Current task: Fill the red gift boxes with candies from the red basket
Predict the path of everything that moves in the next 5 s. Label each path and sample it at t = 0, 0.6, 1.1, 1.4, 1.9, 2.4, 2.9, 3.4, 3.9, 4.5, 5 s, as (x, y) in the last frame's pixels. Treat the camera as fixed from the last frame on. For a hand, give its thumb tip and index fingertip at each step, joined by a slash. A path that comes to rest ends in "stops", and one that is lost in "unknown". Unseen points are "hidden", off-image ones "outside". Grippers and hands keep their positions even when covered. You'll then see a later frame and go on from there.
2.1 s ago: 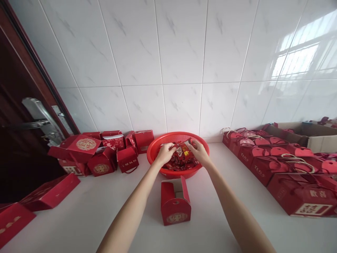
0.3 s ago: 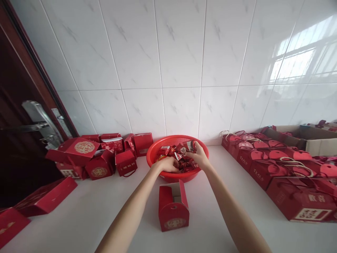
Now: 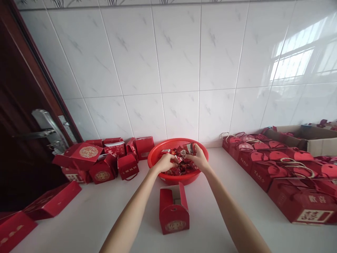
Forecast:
small red gift box with gold emblem: (174, 210) (174, 210) (174, 210) (178, 216) (181, 213) (185, 211) (189, 209) (188, 212) (177, 215) (178, 217) (178, 213)
handful of wrapped candies: (187, 150) (185, 150) (180, 165) (167, 178) (165, 185) (176, 185) (181, 184) (183, 184) (188, 189) (183, 191) (183, 194)
left hand: (177, 166)/(179, 164) (166, 170)/(171, 166) (170, 189)/(171, 194) (176, 202)/(162, 210) (177, 211)/(174, 211) (179, 205)/(185, 195) (186, 200)/(189, 192) (190, 194)/(193, 188) (173, 205)/(185, 188) (164, 229)/(183, 183) (164, 226)/(183, 179)
right hand: (184, 154)/(190, 151) (184, 157)/(184, 147) (178, 173)/(181, 162) (167, 184)/(172, 175) (165, 195)/(165, 182) (176, 192)/(170, 180) (180, 190)/(177, 181) (182, 190)/(179, 182) (188, 196)/(191, 188) (185, 205)/(183, 193) (192, 204)/(179, 190)

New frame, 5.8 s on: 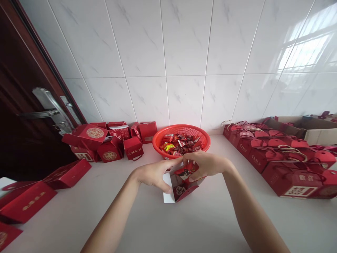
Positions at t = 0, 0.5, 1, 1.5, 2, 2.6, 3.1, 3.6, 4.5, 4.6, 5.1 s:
small red gift box with gold emblem: (182, 185) (180, 185) (180, 185) (179, 186) (180, 187) (181, 186) (181, 187) (182, 188) (181, 186) (181, 186) (175, 192)
left hand: (171, 194)/(186, 158) (168, 191)/(181, 155) (171, 193)/(183, 156) (170, 195)/(187, 161) (170, 194)/(183, 157) (170, 195)/(183, 157) (169, 195)/(184, 157) (170, 196)/(183, 156) (171, 177)/(180, 161) (172, 178)/(181, 160) (170, 174)/(169, 171)
right hand: (190, 184)/(184, 168) (183, 182)/(180, 171) (183, 190)/(176, 197) (175, 196)/(177, 188) (174, 194)/(175, 185) (191, 176)/(191, 182) (182, 193)/(177, 190) unknown

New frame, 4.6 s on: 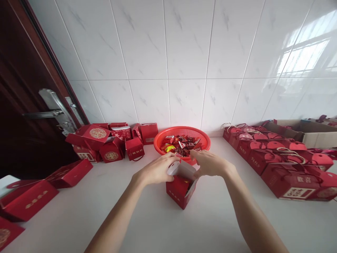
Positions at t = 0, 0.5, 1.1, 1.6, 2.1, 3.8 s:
small red gift box with gold emblem: (181, 186) (176, 192) (177, 192) (178, 194) (178, 193) (210, 187)
left hand: (172, 178)/(182, 160) (171, 174)/(170, 171) (175, 172)/(168, 180) (174, 181)/(175, 182) (175, 178)/(176, 181) (180, 184)/(181, 176)
right hand: (194, 179)/(192, 165) (188, 184)/(185, 179) (194, 184)/(189, 178) (183, 183)/(177, 183) (181, 181)/(178, 185) (213, 179)/(211, 179)

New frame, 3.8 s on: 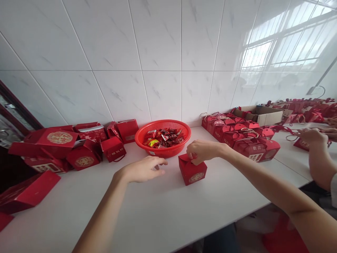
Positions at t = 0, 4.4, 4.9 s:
right hand: (195, 162)/(193, 163) (180, 181)/(177, 185) (180, 179)/(177, 184)

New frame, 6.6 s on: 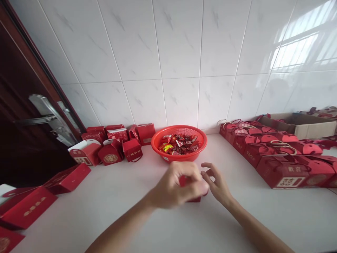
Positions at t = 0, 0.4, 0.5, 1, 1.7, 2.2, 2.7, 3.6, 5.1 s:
bunch of red wrapped candies: hidden hidden hidden hidden hidden (185, 144) (181, 141) (178, 136) (193, 135)
right hand: (202, 171)/(201, 167) (205, 172)/(204, 166) (205, 172)/(204, 166) (206, 171)/(203, 167) (205, 172)/(201, 170) (204, 174)/(200, 175) (205, 174)/(200, 176) (199, 147)/(197, 145) (192, 131)/(193, 133)

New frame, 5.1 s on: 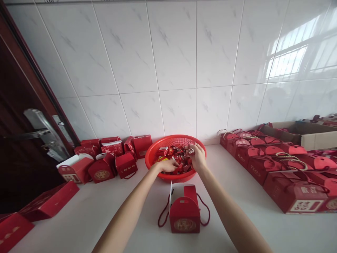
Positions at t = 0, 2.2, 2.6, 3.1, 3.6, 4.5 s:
bunch of red wrapped candies: (191, 149) (184, 150) (183, 147) (184, 149) (184, 149) (181, 150)

